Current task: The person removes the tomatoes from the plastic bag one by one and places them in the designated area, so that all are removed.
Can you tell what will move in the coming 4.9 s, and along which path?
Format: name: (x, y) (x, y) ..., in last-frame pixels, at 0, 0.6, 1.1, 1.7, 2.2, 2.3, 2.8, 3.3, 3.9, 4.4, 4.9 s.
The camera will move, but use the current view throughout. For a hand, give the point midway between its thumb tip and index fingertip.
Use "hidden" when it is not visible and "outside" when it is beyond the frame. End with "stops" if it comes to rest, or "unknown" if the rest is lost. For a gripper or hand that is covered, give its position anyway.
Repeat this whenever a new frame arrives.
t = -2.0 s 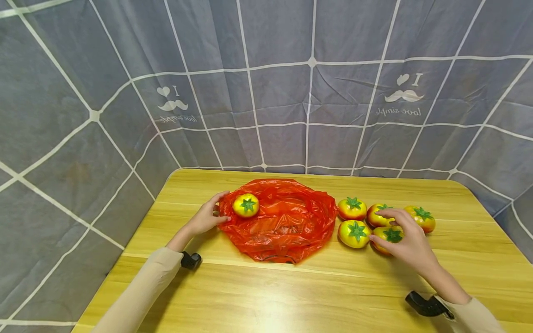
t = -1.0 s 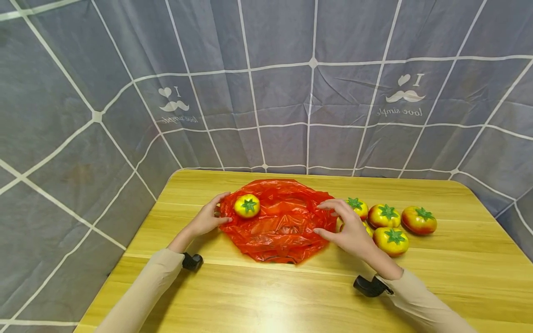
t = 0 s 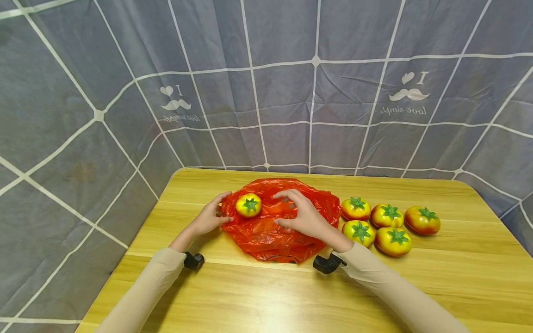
right hand: (272, 210) (259, 201) (255, 197) (249, 195) (247, 201) (247, 201) (247, 205) stops

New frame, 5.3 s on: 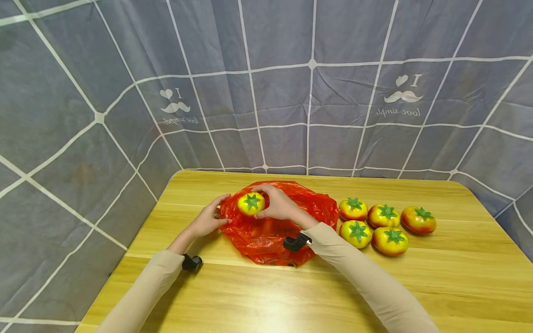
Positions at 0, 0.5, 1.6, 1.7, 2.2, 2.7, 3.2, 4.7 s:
yellow-red tomato with green stem: (252, 203) (257, 201) (288, 203) (292, 203) (311, 200) (332, 194) (347, 194) (394, 210)
right hand: (250, 204) (256, 202) (287, 204) (292, 204) (311, 200) (332, 194) (347, 195) (395, 211)

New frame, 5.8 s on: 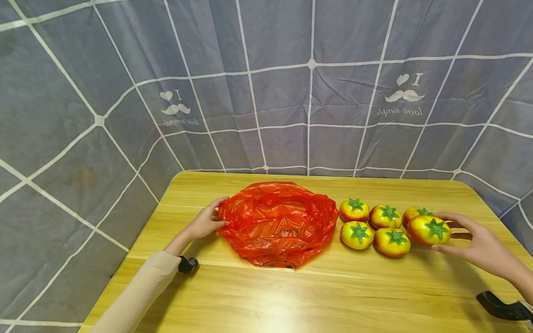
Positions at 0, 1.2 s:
yellow-red tomato with green stem: (429, 230) (431, 250)
right hand: (433, 231) (435, 251)

